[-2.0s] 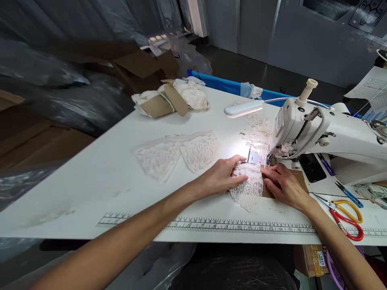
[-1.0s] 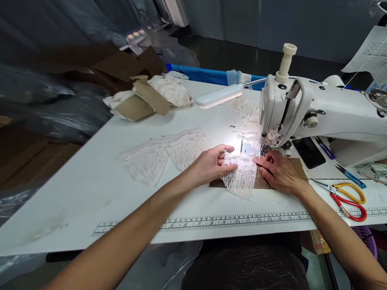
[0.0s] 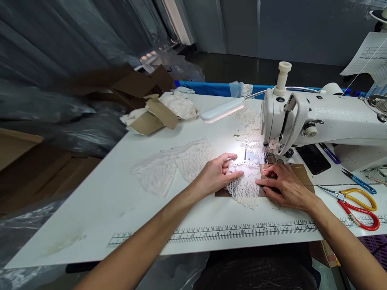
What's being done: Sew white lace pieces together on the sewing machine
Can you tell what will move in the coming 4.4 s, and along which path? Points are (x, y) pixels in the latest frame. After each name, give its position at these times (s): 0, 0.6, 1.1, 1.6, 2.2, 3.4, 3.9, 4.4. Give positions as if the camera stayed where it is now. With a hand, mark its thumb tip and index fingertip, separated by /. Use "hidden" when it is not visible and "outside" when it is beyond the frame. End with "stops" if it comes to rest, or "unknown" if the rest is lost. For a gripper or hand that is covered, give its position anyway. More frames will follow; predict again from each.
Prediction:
white lace piece: (246, 180) (250, 181) (248, 180) (249, 179) (252, 183) (256, 173) stops
left hand: (242, 172)/(238, 159) (249, 186)/(257, 170) (249, 162)/(246, 166) (250, 161)/(249, 161) (258, 188)/(257, 173) (260, 175)/(262, 165) (261, 176)/(262, 165) (259, 177)/(262, 173)
right hand: (264, 188)/(254, 184) (263, 190)/(255, 184) (265, 187)/(256, 184) (266, 187)/(257, 184) (264, 186)/(257, 183) (266, 180)/(261, 177) (267, 180)/(261, 175) (268, 177)/(261, 173)

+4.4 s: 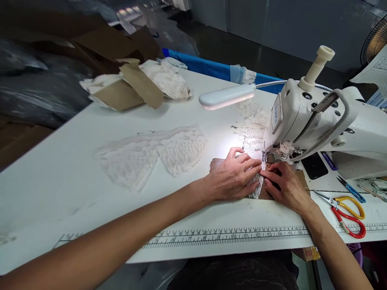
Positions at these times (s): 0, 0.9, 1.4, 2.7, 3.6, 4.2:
white lace piece: (256, 171) (257, 164) (257, 159) (257, 156) (253, 153) (254, 148)
left hand: (257, 178)/(260, 173) (263, 170)/(260, 157) (259, 173)/(255, 176) (259, 176)/(258, 177) (258, 183)/(255, 182) (257, 182)/(261, 172)
right hand: (266, 179)/(259, 174) (267, 177)/(260, 165) (277, 169)/(269, 163) (268, 190)/(257, 188) (269, 177)/(259, 168) (269, 178)/(260, 168)

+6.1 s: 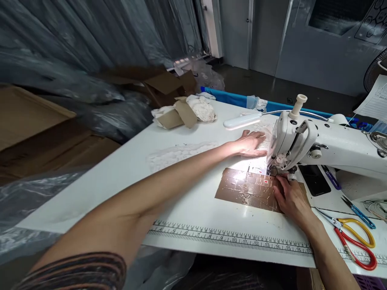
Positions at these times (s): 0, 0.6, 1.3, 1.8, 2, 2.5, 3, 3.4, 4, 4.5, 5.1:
white lace piece: (180, 154) (191, 163) (183, 165) (255, 212) (254, 229) (260, 195) (270, 191) (252, 190) stops
left hand: (265, 151)/(265, 143) (211, 151)/(212, 150) (219, 171)/(218, 178) (264, 212)/(260, 188) (274, 240)/(270, 185) (237, 184)/(248, 171) (258, 204)/(260, 192) (257, 195)/(256, 167) (252, 184)/(251, 168) (251, 190)/(249, 173) (247, 184)/(248, 173)
right hand: (275, 186)/(274, 180) (275, 188)/(273, 178) (275, 189)/(274, 180) (256, 224)/(265, 226) (254, 239)/(258, 232) (274, 193)/(274, 192) (282, 188)/(292, 193) (257, 188)/(257, 183) (268, 188)/(261, 177) (270, 194)/(260, 185) (270, 192)/(261, 179)

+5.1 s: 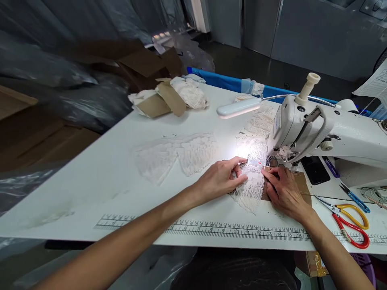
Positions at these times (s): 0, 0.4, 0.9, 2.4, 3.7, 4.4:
white lace piece: (250, 184) (250, 183) (251, 183) (254, 187) (258, 176) (258, 175)
left hand: (247, 177)/(246, 164) (245, 175)/(246, 164) (249, 177)/(247, 164) (259, 183)/(260, 176) (261, 175)/(262, 169) (260, 174)/(264, 169)
right hand: (270, 182)/(260, 170) (271, 184)/(260, 170) (273, 186)/(261, 177) (268, 193)/(257, 186) (272, 184)/(261, 177) (272, 184)/(260, 177)

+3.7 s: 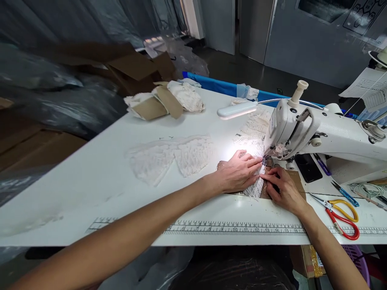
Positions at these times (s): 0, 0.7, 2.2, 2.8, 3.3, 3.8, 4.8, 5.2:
white lace piece: (255, 176) (254, 174) (252, 163) (256, 161) (256, 163) (255, 162) (254, 162) (254, 159)
left hand: (258, 174)/(259, 169) (257, 173)/(261, 169) (246, 151)/(253, 142) (259, 176)/(255, 179) (258, 170)/(256, 174) (260, 179)/(259, 181) (258, 185)/(255, 187) (253, 188)/(255, 184)
right hand: (269, 182)/(258, 176) (268, 183)/(257, 176) (279, 181)/(271, 168) (264, 187)/(263, 178) (271, 176)/(266, 172) (268, 191)/(256, 189) (269, 182)/(259, 174) (268, 180)/(259, 173)

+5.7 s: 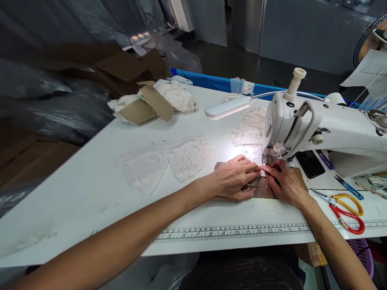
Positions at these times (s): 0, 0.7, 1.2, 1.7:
white lace piece: (251, 154) (251, 150) (251, 146) (250, 144)
left hand: (256, 188)/(258, 178) (256, 183)/(258, 172) (257, 181)/(258, 166) (257, 180)/(260, 162)
right hand: (268, 177)/(259, 167) (268, 177)/(260, 167) (276, 172)/(269, 168) (276, 164)/(270, 164)

